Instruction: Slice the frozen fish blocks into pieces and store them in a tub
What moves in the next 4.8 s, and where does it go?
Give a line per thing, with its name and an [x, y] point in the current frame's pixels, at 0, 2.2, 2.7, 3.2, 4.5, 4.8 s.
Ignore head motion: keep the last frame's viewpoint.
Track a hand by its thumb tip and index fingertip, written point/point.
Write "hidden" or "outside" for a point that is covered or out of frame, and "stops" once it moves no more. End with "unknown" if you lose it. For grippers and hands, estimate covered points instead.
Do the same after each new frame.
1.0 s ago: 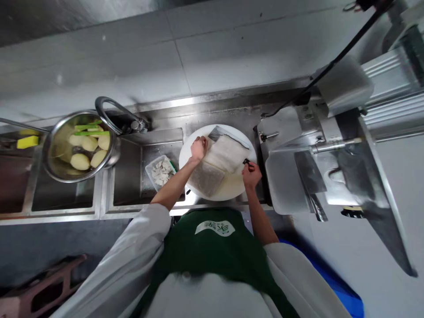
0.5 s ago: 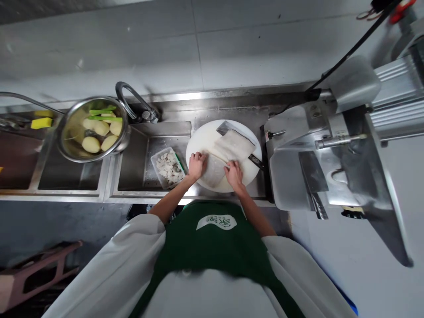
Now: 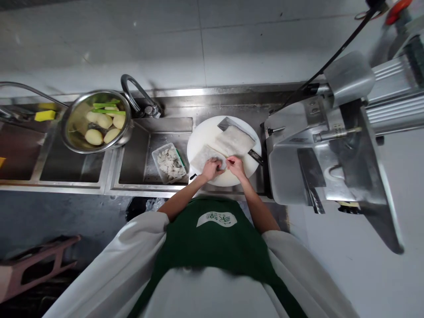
thin pale fish sheet: [208, 162] [235, 138] stops
left hand: [223, 171]/[221, 168] [226, 127]/[224, 126] unknown
right hand: [225, 160]/[226, 161] [252, 142]/[246, 143] [251, 145]/[255, 143] [228, 163]/[225, 161] [226, 165]/[225, 161] [224, 168]/[222, 161]

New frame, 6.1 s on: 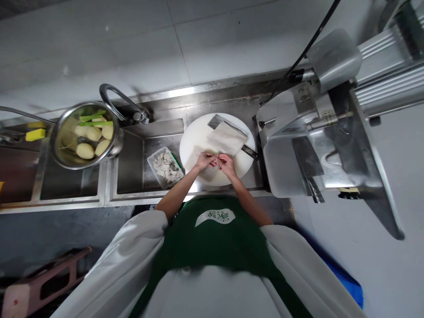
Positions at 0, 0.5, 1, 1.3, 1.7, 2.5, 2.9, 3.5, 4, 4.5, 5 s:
thin pale fish sheet: [204, 162] [205, 163] [205, 163] [205, 163] [205, 164] [204, 163] [203, 162] [203, 161] [201, 160] [190, 163] [141, 168]
left hand: [220, 156]/[217, 160] [216, 158]/[214, 160] [215, 159]/[213, 160] [214, 159]/[212, 161] [213, 164]/[211, 162] [214, 167]/[214, 163] [215, 164]/[211, 164] [212, 164]/[210, 165] [206, 162]/[204, 164] [175, 167]/[174, 167] [122, 163]/[122, 163]
right hand: [215, 159]/[217, 158] [210, 160]/[214, 158] [213, 160]/[214, 157] [211, 159]/[213, 156] [210, 161]/[213, 157] [210, 163]/[213, 161] [211, 165]/[213, 163] [214, 162]/[216, 161] [212, 166]/[207, 160] [209, 167]/[203, 162] [201, 166]/[201, 160]

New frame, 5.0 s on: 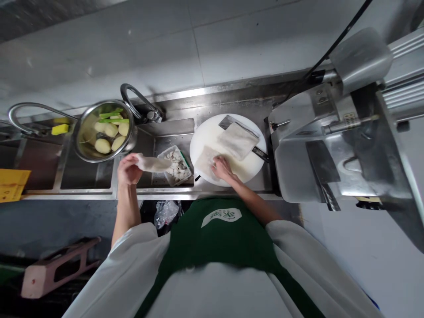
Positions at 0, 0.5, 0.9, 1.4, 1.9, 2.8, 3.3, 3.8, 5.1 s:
thin pale fish sheet: [154, 163] [214, 162] [234, 155] [240, 139] [240, 140] [237, 139] [237, 139] [237, 139] hidden
thin pale fish sheet: [208, 163] [208, 163] [208, 163] [208, 163] [208, 163] [218, 165] [207, 157] [261, 142] [245, 142]
thin pale fish sheet: hidden hidden hidden hidden hidden hidden hidden [204, 166] [216, 154]
left hand: [136, 158]/[137, 158] [201, 153]/[200, 151] [233, 146]/[226, 143] [237, 123]/[239, 121] [229, 137]/[231, 127] [221, 160]/[219, 159] [193, 157]/[192, 157] [200, 154]/[198, 156] [237, 133]/[237, 135]
right hand: [210, 166]/[210, 160] [222, 162]/[217, 160] [242, 152]/[245, 148] [251, 141]/[257, 139] [247, 150]/[253, 146] [218, 163]/[222, 158] [223, 148]/[222, 149] [270, 133]/[271, 131] [257, 130]/[256, 129]

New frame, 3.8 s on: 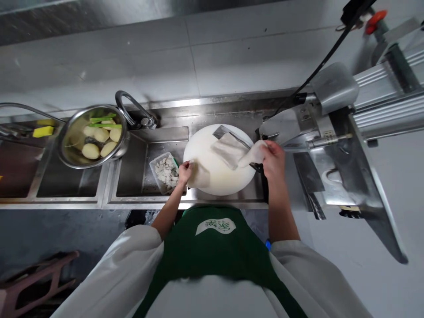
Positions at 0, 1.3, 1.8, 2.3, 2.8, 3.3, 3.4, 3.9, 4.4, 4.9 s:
thin pale fish sheet: [253, 155] [238, 153] [232, 153] [232, 150] [233, 150] [231, 148] [231, 148] [231, 148] hidden hidden
thin pale fish sheet: [197, 175] [210, 165] [210, 165] [210, 165] [209, 163] [209, 165] [210, 166] [217, 167] [238, 149] [239, 138]
left hand: [194, 162]/[192, 165] [230, 145]/[230, 146] [228, 139]/[229, 139] [231, 137]/[232, 136] [209, 156]/[206, 155] [209, 165]/[206, 167] [209, 164]/[207, 165] [216, 172]/[215, 172] [230, 140]/[225, 141] [228, 133]/[223, 136]
right hand: [261, 145]/[262, 144] [249, 142]/[248, 141] [242, 144]/[246, 141] [242, 154]/[247, 147] [242, 160]/[245, 158] [233, 162]/[234, 159] [228, 162]/[229, 156] [212, 174]/[209, 168] [239, 163]/[234, 163] [242, 154]/[241, 161]

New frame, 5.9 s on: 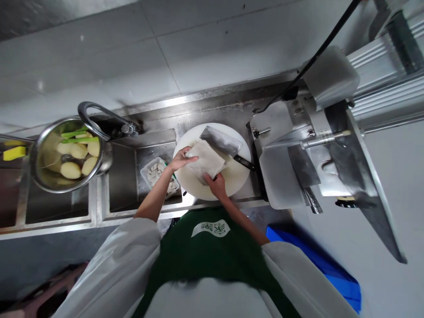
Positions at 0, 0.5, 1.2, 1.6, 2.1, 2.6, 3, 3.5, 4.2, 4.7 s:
cleaver with black handle: [222, 143] [221, 143] [226, 143] [229, 149] [229, 149] [209, 154] [201, 159] [200, 157] [200, 157] [195, 156]
stack of pale fish sheets: [205, 161] [201, 164] [200, 165] [199, 165] [202, 166] [200, 170] stops
left hand: [201, 157]/[197, 152] [210, 170]/[203, 156] [210, 175]/[203, 164] [209, 172]/[209, 172] [203, 166]/[203, 160] [186, 161]/[183, 156] [203, 166]/[201, 158] [203, 165]/[201, 158] [205, 174]/[200, 159] [190, 164]/[190, 161]

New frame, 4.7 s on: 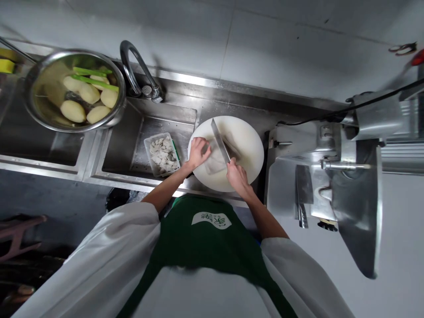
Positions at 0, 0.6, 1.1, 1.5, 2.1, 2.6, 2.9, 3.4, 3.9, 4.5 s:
cleaver with black handle: [221, 142] [216, 144] [217, 146] [214, 146] [211, 149] [210, 148] [210, 149] [214, 153] [230, 151] [219, 152]
bunch of cut fish strips: hidden [229, 146] [229, 146] [229, 146] [229, 146] [229, 146] [229, 146] [229, 148] [240, 146] [238, 148]
left hand: [211, 148]/[211, 145] [216, 159]/[215, 152] [218, 164]/[216, 152] [206, 156]/[205, 152] [210, 160]/[210, 157] [210, 161]/[210, 157] [210, 162]/[210, 157] [205, 163]/[210, 155] [207, 165]/[207, 161] [213, 164]/[213, 163]
right hand: [229, 165]/[230, 164] [223, 166]/[222, 164] [225, 162]/[226, 161] [222, 169]/[224, 167] [216, 171]/[216, 170] [217, 166]/[218, 165] [216, 168]/[216, 167] [222, 170]/[223, 168] [237, 167]/[238, 166] [231, 174]/[232, 170]

